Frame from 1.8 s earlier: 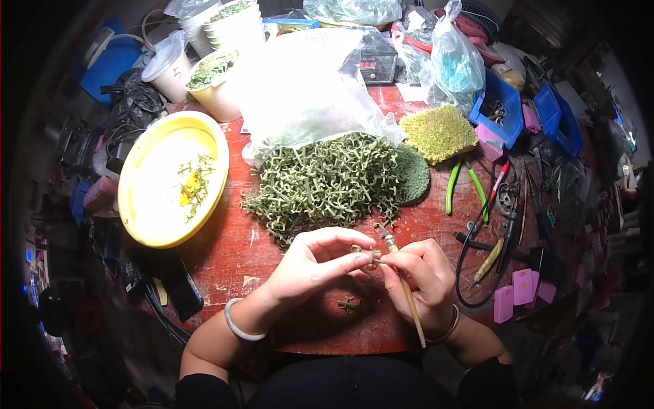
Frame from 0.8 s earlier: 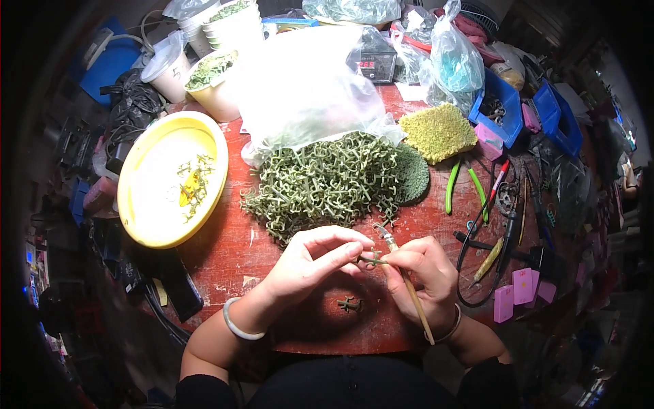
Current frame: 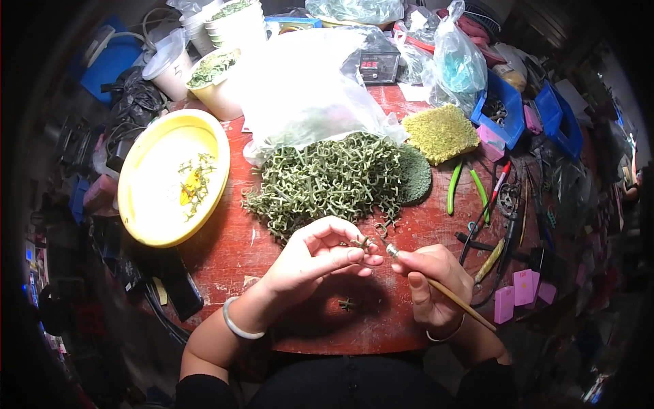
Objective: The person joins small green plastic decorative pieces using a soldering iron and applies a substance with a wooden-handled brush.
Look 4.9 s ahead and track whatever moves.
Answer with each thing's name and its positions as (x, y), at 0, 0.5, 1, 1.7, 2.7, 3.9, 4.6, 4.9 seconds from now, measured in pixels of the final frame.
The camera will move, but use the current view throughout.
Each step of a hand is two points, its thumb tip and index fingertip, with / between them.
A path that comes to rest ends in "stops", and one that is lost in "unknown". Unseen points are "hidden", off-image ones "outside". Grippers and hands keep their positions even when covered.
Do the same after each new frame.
wooden-handled tool with metal tip: (437, 285) (432, 289) (429, 295) (425, 299) (423, 297) (421, 282) (418, 301) (417, 304)
small green plastic piece: (363, 244) (361, 245) (361, 245) (363, 246) (364, 251) (349, 244) (343, 237) (343, 235)
right hand: (407, 268)/(402, 252) (401, 273)/(393, 262) (395, 276)/(391, 264) (394, 279)/(391, 263) (391, 281)/(389, 268) (392, 267)/(393, 249) (393, 280)/(390, 266) (390, 283)/(387, 270)

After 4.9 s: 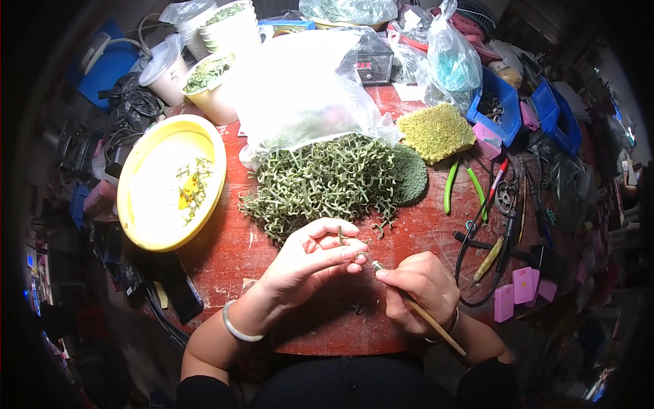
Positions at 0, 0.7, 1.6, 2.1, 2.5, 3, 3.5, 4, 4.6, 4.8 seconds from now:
wooden-handled tool with metal tip: (415, 305) (433, 290) (431, 290) (401, 281) (399, 271) (413, 273) (510, 242) (527, 252) (474, 248) (473, 249)
black soldering iron: (511, 231) (511, 231) (511, 231) (511, 231) (511, 231) (511, 231) (511, 231) (527, 219) (463, 220) (462, 220)
small green plastic piece: (340, 236) (329, 241) (330, 243) (333, 249) (337, 248) (349, 262) (361, 264) stops
left hand: (348, 252)/(352, 229) (349, 254)/(353, 232) (354, 257)/(356, 239) (358, 261)/(361, 247) (351, 260)/(359, 242) (350, 266)/(358, 252) (349, 268)/(359, 250) (354, 268)/(355, 253) (355, 271)/(349, 264) (348, 273)/(348, 265)
right hand: (388, 284)/(384, 271) (398, 275)/(391, 268) (398, 273)/(390, 267) (376, 270)/(378, 256) (385, 260)/(387, 249) (398, 256)/(399, 249) (503, 226)/(518, 229) (517, 225)/(524, 219) (462, 233)/(472, 222) (462, 233)/(472, 222)

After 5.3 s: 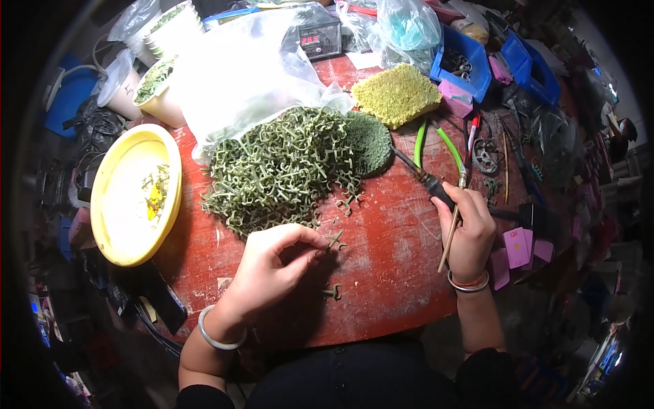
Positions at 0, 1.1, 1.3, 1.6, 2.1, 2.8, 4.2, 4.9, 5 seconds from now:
wooden-handled tool with metal tip: (455, 218) (447, 241) (448, 241) (449, 243) (449, 246) (448, 246) (444, 251) (436, 259) (436, 261)
black soldering iron: (433, 185) (412, 216) (412, 216) (413, 215) (410, 221) (410, 220) (409, 227) (405, 237) (406, 240)
left hand: (314, 253)/(320, 243) (321, 258)/(323, 246) (322, 253)/(325, 244) (324, 254)/(328, 246) (323, 255)/(325, 247) (324, 248)/(327, 239) (335, 261)/(328, 248) (330, 257)/(317, 261) (330, 255)/(318, 260)
right hand: (439, 201)/(449, 185) (416, 227)/(430, 217) (415, 227)/(430, 217) (417, 227)/(432, 216) (414, 233)/(430, 221) (414, 232)/(432, 220) (412, 238)/(429, 227) (407, 249)/(423, 238) (407, 252)/(422, 240)

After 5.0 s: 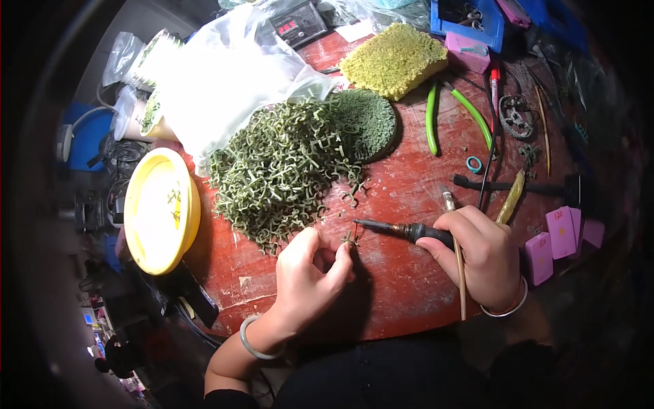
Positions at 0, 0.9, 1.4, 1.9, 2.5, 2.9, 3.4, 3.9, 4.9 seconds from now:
wooden-handled tool with metal tip: (459, 254) (456, 255) (455, 256) (455, 256) (455, 256) (455, 256) (463, 247) (478, 238) (464, 246)
black soldering iron: (416, 232) (413, 234) (412, 235) (412, 235) (413, 234) (413, 234) (418, 225) (434, 208) (426, 231)
small green plastic piece: (350, 238) (348, 236) (347, 236) (348, 236) (347, 236) (348, 235) (347, 237) (349, 237) (346, 225)
left hand: (346, 248)/(333, 255) (345, 245)/(330, 252) (343, 246)/(331, 253) (344, 244)/(329, 253) (343, 244)/(329, 253) (344, 244)/(329, 253) (343, 245)/(330, 252) (343, 240)/(332, 247) (342, 231)/(338, 236)

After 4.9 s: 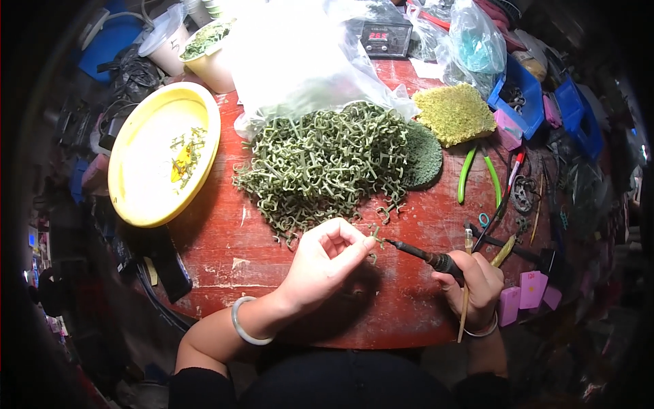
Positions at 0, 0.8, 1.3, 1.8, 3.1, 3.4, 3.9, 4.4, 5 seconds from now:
small green plastic piece: (375, 237) (372, 236) (377, 242) (381, 245) (372, 237) (374, 239) (381, 250) stops
left hand: (370, 242)/(364, 246) (369, 244)/(362, 246) (372, 248)/(365, 250) (374, 250)/(368, 251) (368, 247)/(361, 248) (369, 248)/(363, 248) (372, 260)/(370, 255) stops

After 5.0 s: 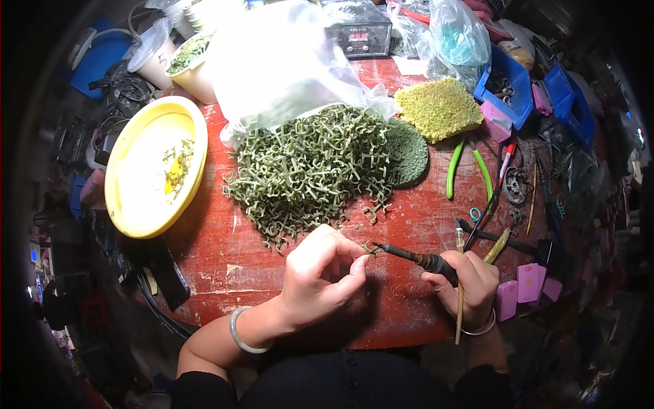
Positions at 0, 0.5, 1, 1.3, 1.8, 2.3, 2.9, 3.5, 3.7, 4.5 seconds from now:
left hand: (364, 260)/(358, 255) (365, 260)/(359, 255) (360, 261)/(357, 257) (362, 261)/(359, 255) (360, 258)/(363, 254) (355, 258)/(357, 251) (351, 255)/(351, 249) (354, 258)/(357, 252) (355, 262)/(358, 252) (355, 264)/(358, 252)

